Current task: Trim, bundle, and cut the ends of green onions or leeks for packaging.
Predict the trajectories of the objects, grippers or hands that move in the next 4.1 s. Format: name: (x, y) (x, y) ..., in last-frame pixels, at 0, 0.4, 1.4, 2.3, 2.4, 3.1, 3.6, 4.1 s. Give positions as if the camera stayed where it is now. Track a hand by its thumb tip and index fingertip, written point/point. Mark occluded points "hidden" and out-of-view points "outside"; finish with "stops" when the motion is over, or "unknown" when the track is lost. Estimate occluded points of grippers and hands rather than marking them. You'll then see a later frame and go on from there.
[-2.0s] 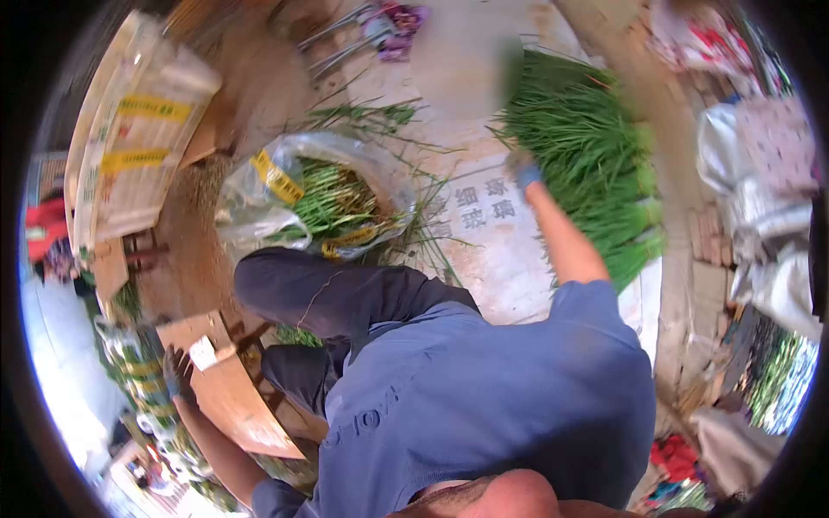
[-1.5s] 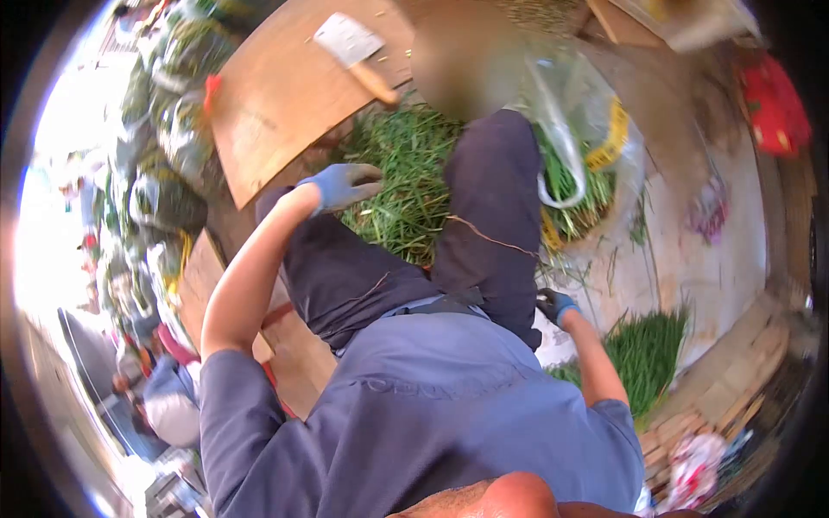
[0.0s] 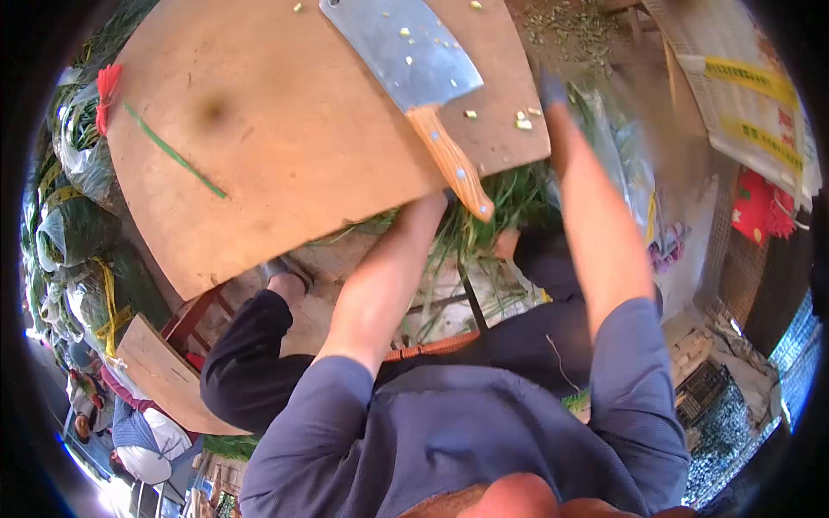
clear plastic bag with yellow tape: (609, 162) (593, 170) (646, 265) (669, 302) (668, 309) (698, 336) stops
bunch of green onions: (581, 239) (581, 239) (581, 239) (581, 239) (581, 239) (593, 233) (589, 236) (563, 226)
left hand: (429, 124)/(421, 124) (455, 120)/(465, 107) (662, 282)/(658, 259) (725, 326)/(705, 314) (714, 330)/(695, 318) (634, 282)/(620, 276) (646, 316)/(639, 308) (631, 294)/(633, 294)
right hand: (505, 74)/(513, 61) (593, 137)/(589, 115) (682, 372)/(685, 343) (587, 248)/(607, 231) (600, 239)/(609, 223) (651, 297)/(639, 289) (611, 349)/(638, 319) (614, 355)/(629, 321)

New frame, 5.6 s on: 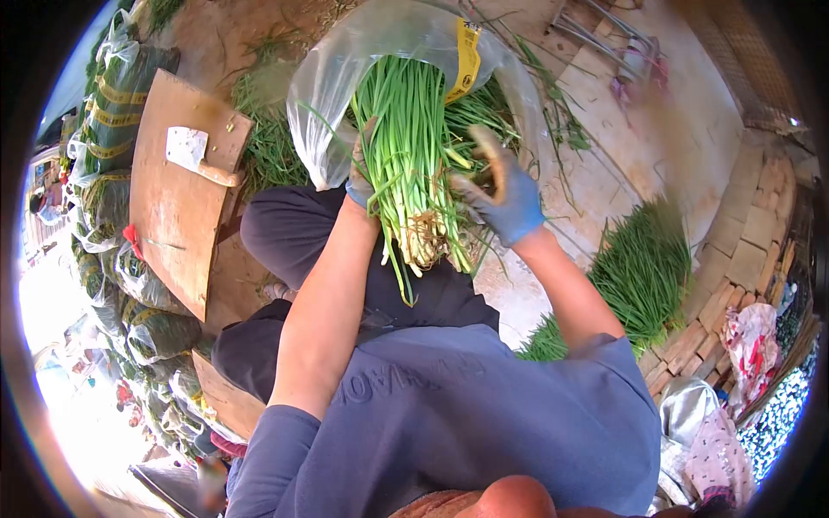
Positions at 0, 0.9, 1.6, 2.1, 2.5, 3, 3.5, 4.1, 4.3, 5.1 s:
clear plastic bag with yellow tape: (414, 91) (421, 80) (354, 115) stops
bunch of green onions: (404, 155) (374, 188) (416, 490) (124, 471) (124, 412) (237, 328) (215, 361) (182, 404) (186, 409) (157, 387)
left hand: (374, 124)/(406, 113) (323, 170)/(363, 155) (363, 294)/(427, 214) (187, 388)/(190, 341) (202, 355)/(187, 306) (207, 396)/(203, 386) (269, 368)/(250, 348) (233, 385)/(215, 384) (216, 389)/(203, 380) (195, 389)/(188, 370)
right hand: (460, 178)/(473, 148) (447, 132)/(455, 101) (727, 76)/outside unknown

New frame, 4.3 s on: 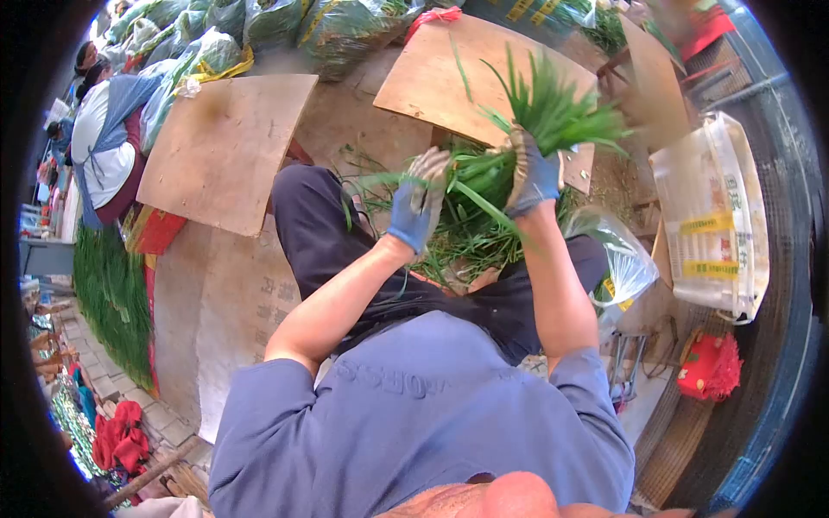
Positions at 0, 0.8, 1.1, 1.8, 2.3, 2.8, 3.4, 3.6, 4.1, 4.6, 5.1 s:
bunch of green onions: (505, 162) (464, 85) (423, 90) (368, 21) (377, 35) (405, 64) (428, 89) (413, 93) (408, 78) (408, 83) (406, 71)
left hand: (447, 176)/(452, 156) (407, 124)/(420, 114) (432, 25)/(445, 39) outside outside outside outside outside outside outside outside
right hand: (512, 128)/(516, 124) (437, 99)/(451, 88) (422, 180)/(479, 79) (462, 247)/(471, 213) (487, 189)/(474, 178) (473, 185)/(469, 179) (571, 205)/(556, 203) (643, 265)/(634, 276) (508, 183)/(492, 180) (506, 193)/(491, 184) (583, 227)/(576, 225)

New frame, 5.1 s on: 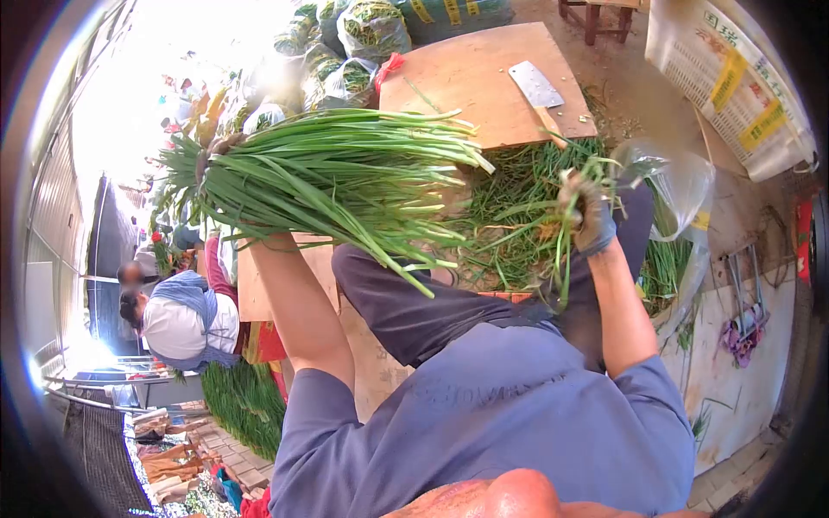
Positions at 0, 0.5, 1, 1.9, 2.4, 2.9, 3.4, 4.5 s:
bunch of green onions: (317, 171) (323, 167) (337, 160) (301, 156) (307, 150) (294, 153) (297, 147) (308, 162)
left hand: (219, 163)/(235, 146) (216, 153)/(228, 128) (228, 138)/(237, 132) (198, 139)/(210, 114) (205, 138)/(224, 109) (216, 131)/(210, 106) (179, 132)/(197, 104) (205, 131)/(211, 110)
right hand: (572, 179)/(567, 181) (441, 208)/(443, 233) (371, 212)/(372, 225) (477, 226)/(476, 209) (427, 141)/(424, 158) (565, 220)/(562, 225) (408, 156)/(400, 168) (503, 235)/(503, 229)

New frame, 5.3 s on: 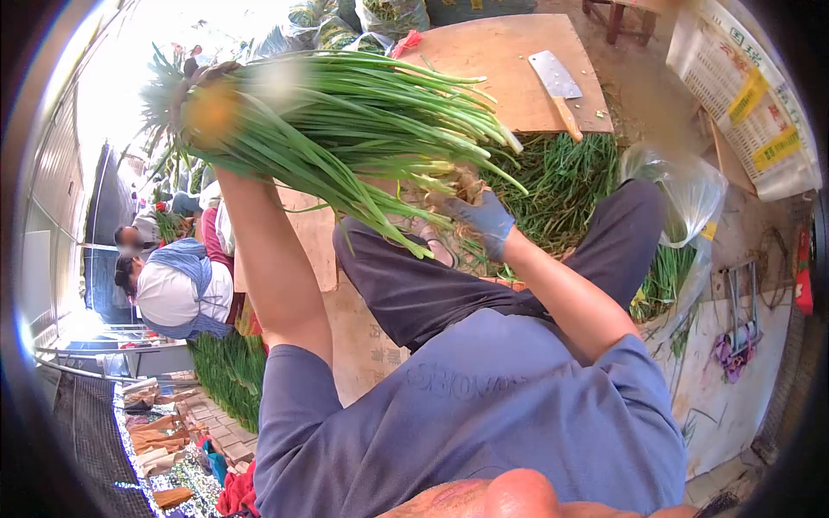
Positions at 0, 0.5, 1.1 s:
left hand: (203, 87)/(216, 67) (216, 81)/(235, 60) (200, 95)/(220, 61)
right hand: (436, 199)/(432, 179) (434, 196)/(441, 192) (458, 176)/(445, 174)

